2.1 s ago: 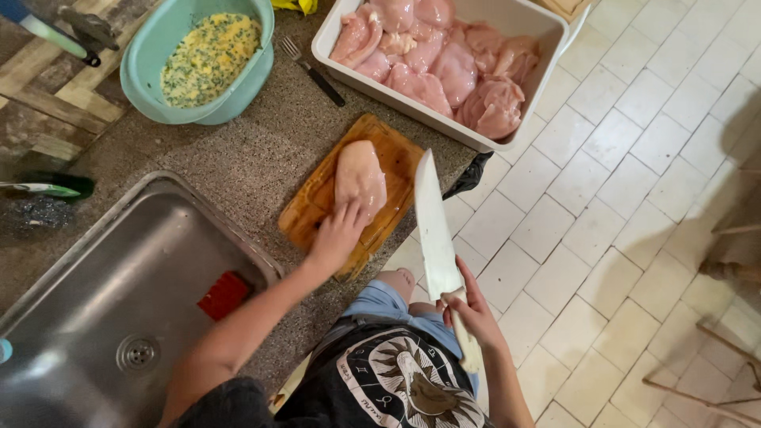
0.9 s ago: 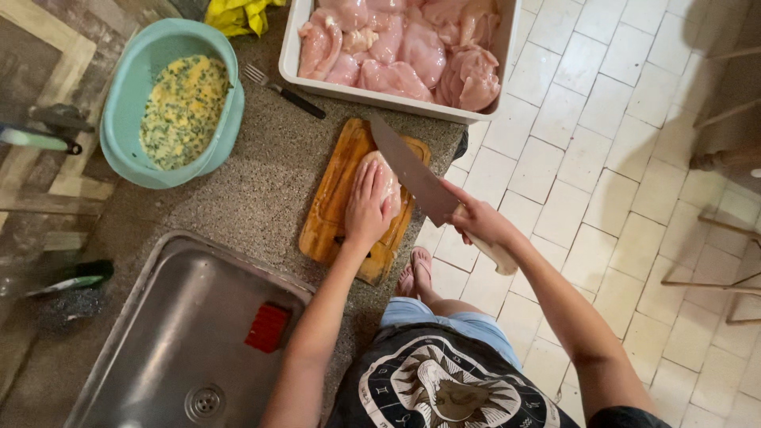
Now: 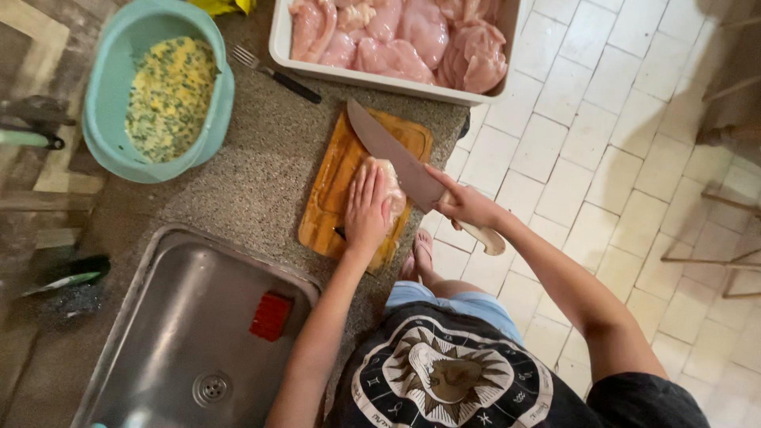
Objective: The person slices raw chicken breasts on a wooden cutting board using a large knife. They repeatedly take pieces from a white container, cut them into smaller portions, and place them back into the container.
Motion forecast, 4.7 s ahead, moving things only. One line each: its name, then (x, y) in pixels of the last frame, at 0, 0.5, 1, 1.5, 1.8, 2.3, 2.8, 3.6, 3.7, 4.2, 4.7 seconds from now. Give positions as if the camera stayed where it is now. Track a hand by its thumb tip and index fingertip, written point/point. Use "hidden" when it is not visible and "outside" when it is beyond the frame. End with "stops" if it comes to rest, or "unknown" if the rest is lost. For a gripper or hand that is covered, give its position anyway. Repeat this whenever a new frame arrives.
large white-handled knife: (416, 181) (419, 187) (392, 162) (395, 188) (401, 201) (408, 206) (378, 175) (397, 218) (398, 221) (404, 249) (425, 272)
raw chicken breast: (380, 194) (378, 190) (372, 183) (374, 197) (377, 200) (372, 188) (360, 176) (374, 193) (375, 193) stops
left hand: (390, 197)/(382, 169) (385, 196)/(382, 169) (380, 197)/(375, 169) (379, 199)/(375, 174) (380, 199)/(377, 175) (372, 194)/(369, 169) (363, 190)/(360, 164) (368, 200)/(367, 175) (369, 199)/(366, 175) stops
right hand: (436, 209)/(426, 170) (436, 217)/(426, 176) (410, 189)/(397, 151) (407, 223)/(405, 179) (416, 237)/(413, 194) (431, 236)/(419, 195) (391, 205)/(386, 165) (406, 247)/(406, 205) (409, 254)/(408, 212) (420, 279)/(419, 238) (449, 306)/(441, 261)

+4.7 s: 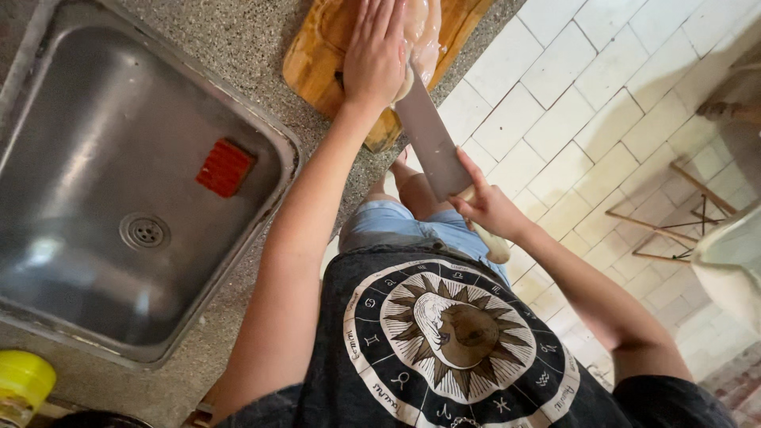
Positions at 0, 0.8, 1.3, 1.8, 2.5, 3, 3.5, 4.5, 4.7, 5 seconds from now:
large white-handled knife: (438, 157) (480, 179) (503, 115) (488, 131) (546, 165) (540, 118) (502, 106) (446, 85) (437, 57) (430, 59)
raw chicken breast: (411, 36) (414, 44) outside outside outside outside outside outside outside outside
left hand: (402, 34)/outside (413, 17)/outside outside (423, 10)/outside (431, 25)/outside (408, 16)/outside outside (397, 58)/(405, 41) (390, 2)/outside outside
right hand: (454, 203)/(462, 150) (509, 218)/(499, 159) (530, 156)/(519, 98) (512, 173)/(502, 118) (582, 199)/(562, 152) (549, 169)/(562, 112) (502, 151)/(525, 101) (429, 136)/(465, 90) (419, 113)/(454, 65) (414, 116)/(447, 65)

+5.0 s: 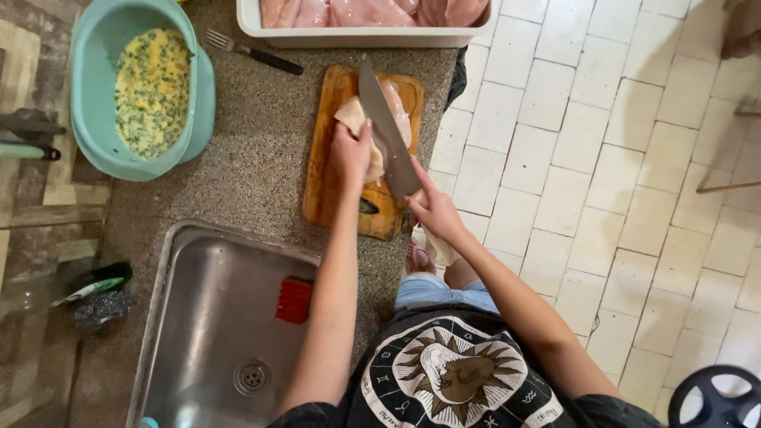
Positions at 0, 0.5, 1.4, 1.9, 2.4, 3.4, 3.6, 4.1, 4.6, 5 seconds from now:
large white-handled knife: (396, 160) (389, 147) (408, 232) (447, 274) (416, 214) (378, 171) (365, 146) (355, 165) (357, 145) (355, 145)
raw chicken breast: (375, 128) (377, 123) (376, 136) (375, 147) (367, 138) (370, 140) (368, 138) (359, 152) (357, 142) (352, 138)
left hand: (370, 122)/(354, 128) (366, 126)/(361, 139) (363, 127)/(359, 130) (352, 126)/(356, 129) (358, 190)/(341, 147) (358, 114)/(352, 103) (348, 119)/(345, 106) (329, 124)/(322, 112) (344, 152)/(344, 138) (345, 148)/(341, 144)
right hand: (404, 201)/(410, 158) (391, 190)/(398, 146) (418, 263)/(421, 219) (471, 301)/(453, 256) (417, 256)/(428, 215) (378, 209)/(384, 169) (370, 189)/(375, 145) (374, 210)/(367, 166) (376, 185)/(366, 145) (379, 190)/(366, 153)

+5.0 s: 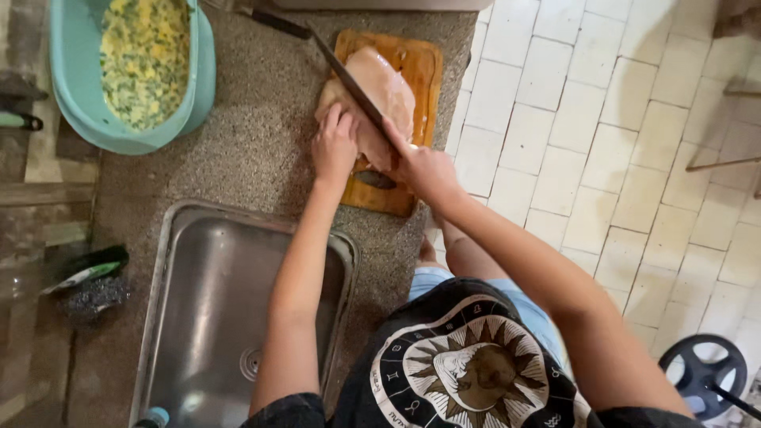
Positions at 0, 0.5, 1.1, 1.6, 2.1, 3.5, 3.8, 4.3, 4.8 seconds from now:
large white-handled knife: (372, 114) (390, 131) (395, 117) (433, 145) (463, 132) (535, 112) (523, 140) (504, 182) (475, 190)
raw chicken breast: (373, 105) (375, 106) (388, 90) (388, 90) (388, 90) (388, 90) (388, 90) (388, 90) (373, 139)
thin raw chicken slice: hidden hidden (335, 144) (352, 149) (339, 138) hidden hidden hidden hidden
small wooden cutting board with handle slot: (378, 122) (378, 122) (378, 122) (378, 122) (378, 122) (378, 122) (378, 122) (374, 138) (371, 172)
left hand: (357, 120)/(352, 115) (356, 145)/(356, 130) (383, 141)/(380, 135) (348, 144)/(338, 131) (341, 137)/(320, 119) outside outside (443, 93)/(423, 43) (399, 167)/(363, 116)
right hand: (397, 164)/(384, 123) (421, 176)/(401, 137) (424, 156)/(407, 116) (470, 176)/(448, 141) (486, 174)/(484, 126) (537, 157)/(564, 113) (522, 189)/(551, 148) (506, 229)/(532, 189) (483, 230)/(495, 187)

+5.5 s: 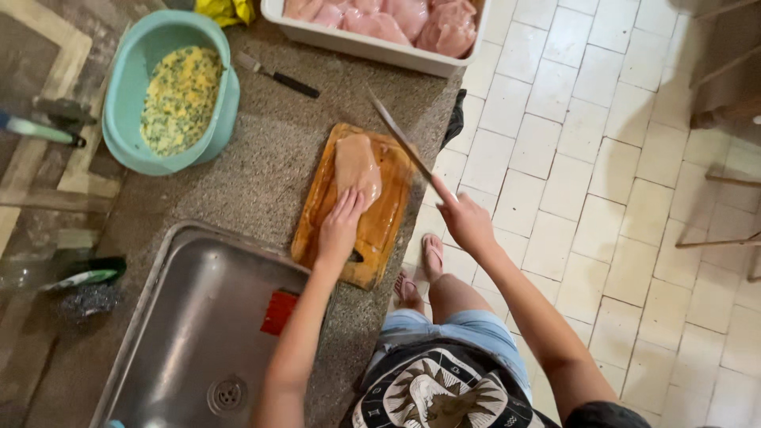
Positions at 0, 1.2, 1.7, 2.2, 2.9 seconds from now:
large white-handled knife: (422, 166) (395, 136) stops
right hand: (438, 206)/(432, 177) outside outside outside (426, 32)/(436, 33)

